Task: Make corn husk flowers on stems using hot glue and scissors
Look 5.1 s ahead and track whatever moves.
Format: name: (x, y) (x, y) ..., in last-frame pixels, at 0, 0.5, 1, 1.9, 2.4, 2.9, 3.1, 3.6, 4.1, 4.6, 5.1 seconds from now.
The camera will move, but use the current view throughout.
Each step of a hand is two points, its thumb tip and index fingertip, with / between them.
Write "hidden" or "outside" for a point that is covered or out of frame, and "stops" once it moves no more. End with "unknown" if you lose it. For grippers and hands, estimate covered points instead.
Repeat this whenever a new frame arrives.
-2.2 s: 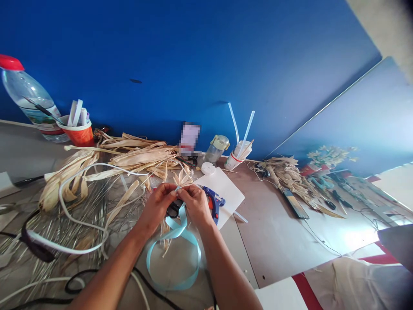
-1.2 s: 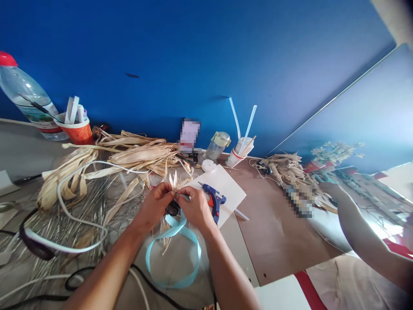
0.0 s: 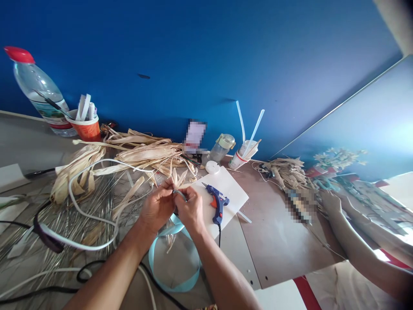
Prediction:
blue hot glue gun: (217, 197) (217, 197) (217, 197) (217, 197) (217, 197) (221, 201) (221, 201) (243, 200) (261, 188) (237, 194) (232, 199)
corn husk flower on a stem: (177, 183) (183, 184) (179, 184) (179, 188) (179, 190) (181, 191) (181, 190) (179, 189) (179, 187) (179, 185) (176, 183)
light blue ribbon: (176, 229) (182, 229) (184, 232) (185, 233) (183, 233) (184, 232) (184, 232) (184, 232) (185, 231) (187, 227) (189, 226)
left hand: (172, 191)/(172, 181) (187, 194)/(186, 192) (177, 189)/(178, 187) (182, 196)/(182, 195) (182, 197)/(181, 197) (183, 199)/(185, 198) (183, 199)/(186, 198) (182, 197)/(183, 197) (181, 196)/(180, 195) (182, 195)/(182, 194) (178, 190)/(177, 193)
right hand: (177, 195)/(175, 196) (180, 195)/(183, 197) (186, 189)/(191, 195) (188, 193)/(191, 198) (203, 193)/(203, 187) (216, 210)/(220, 219) (214, 206)/(219, 213) (242, 200)/(241, 203) (244, 196)/(238, 184) (219, 222)/(205, 206) (215, 225)/(206, 221)

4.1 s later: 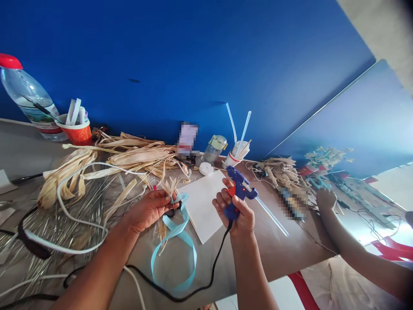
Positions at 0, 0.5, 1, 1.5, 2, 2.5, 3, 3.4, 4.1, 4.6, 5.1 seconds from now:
blue hot glue gun: (239, 184) (215, 199) (210, 204) (204, 208) (204, 206) (202, 207) (203, 207) (201, 206) (199, 208) (198, 208) (222, 196)
corn husk flower on a stem: (170, 189) (170, 186) (167, 185) (167, 183) (169, 183) (169, 184) (168, 183) (167, 183) (164, 180) stops
left hand: (172, 197)/(172, 197) (173, 197)/(173, 196) (168, 191)/(168, 194) (170, 189)/(173, 191) (172, 191)/(171, 192) (171, 193)/(169, 193) (171, 193)/(169, 192) (170, 193)/(169, 193) (166, 189)/(167, 189) stops
right hand: (233, 195)/(228, 184) (209, 222)/(196, 206) (205, 225)/(198, 221) (200, 228)/(196, 225) (199, 226)/(198, 221) (196, 228)/(190, 208) (197, 224)/(193, 200) (196, 223)/(192, 200) (194, 224)/(191, 209) (194, 224)/(195, 218) (218, 201)/(215, 202)

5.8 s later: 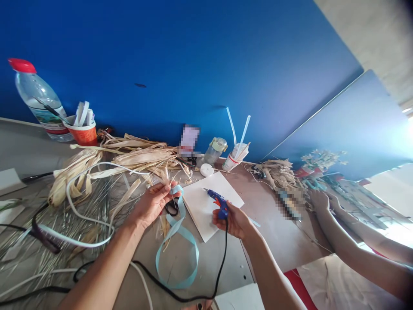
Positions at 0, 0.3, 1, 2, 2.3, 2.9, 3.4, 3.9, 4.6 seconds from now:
corn husk flower on a stem: (166, 179) (171, 182) (176, 188) (172, 187) (174, 187) (175, 187) (176, 188) stops
light blue ribbon: (176, 226) (176, 228) (182, 235) (179, 235) (182, 234) (185, 235) stops
left hand: (172, 186)/(174, 184) (176, 188)/(179, 188) (181, 196)/(180, 198) (180, 193)/(172, 200) (176, 193)/(175, 197) (177, 195)/(177, 197) (180, 195)/(176, 199) (181, 198)/(182, 197) (185, 193)/(180, 196)
right hand: (224, 199)/(217, 212) (218, 194)/(209, 201) (180, 200)/(178, 201) (178, 200)/(173, 200) (177, 199)/(176, 201) (180, 198)/(179, 202) (177, 200)/(178, 202) (180, 200)/(183, 203) (179, 197)/(179, 201)

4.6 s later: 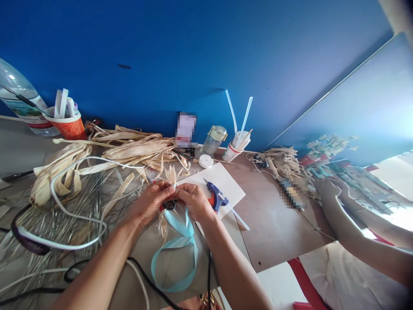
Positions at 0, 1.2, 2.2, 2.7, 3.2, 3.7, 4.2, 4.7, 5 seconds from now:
blue hot glue gun: (216, 195) (216, 195) (225, 189) (222, 174) (204, 193) (197, 197) stops
light blue ribbon: (181, 230) (175, 225) (175, 226) (175, 224) stops
left hand: (179, 188)/(174, 191) (174, 189)/(167, 192) (175, 190)/(169, 194) (173, 188)/(168, 195) (172, 186)/(164, 192) stops
right hand: (173, 192)/(174, 195) (207, 185)/(203, 181) (225, 198)/(227, 204) (225, 186)/(214, 180) (205, 199)/(199, 205) (195, 204)/(198, 212) stops

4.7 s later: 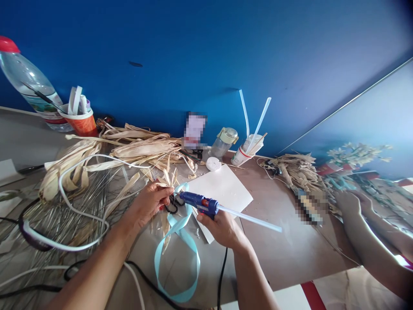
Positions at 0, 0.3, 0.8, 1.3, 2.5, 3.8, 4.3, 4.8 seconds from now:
blue hot glue gun: (200, 203) (202, 203) (200, 203) (198, 203) (199, 203) (222, 192) (224, 199) hidden
right hand: (198, 213)/(200, 219) (199, 212)/(199, 219) (199, 212)/(200, 217) (195, 213)/(195, 216) (198, 212)/(196, 214) (226, 189)/(213, 196) (226, 190)/(217, 204) unknown

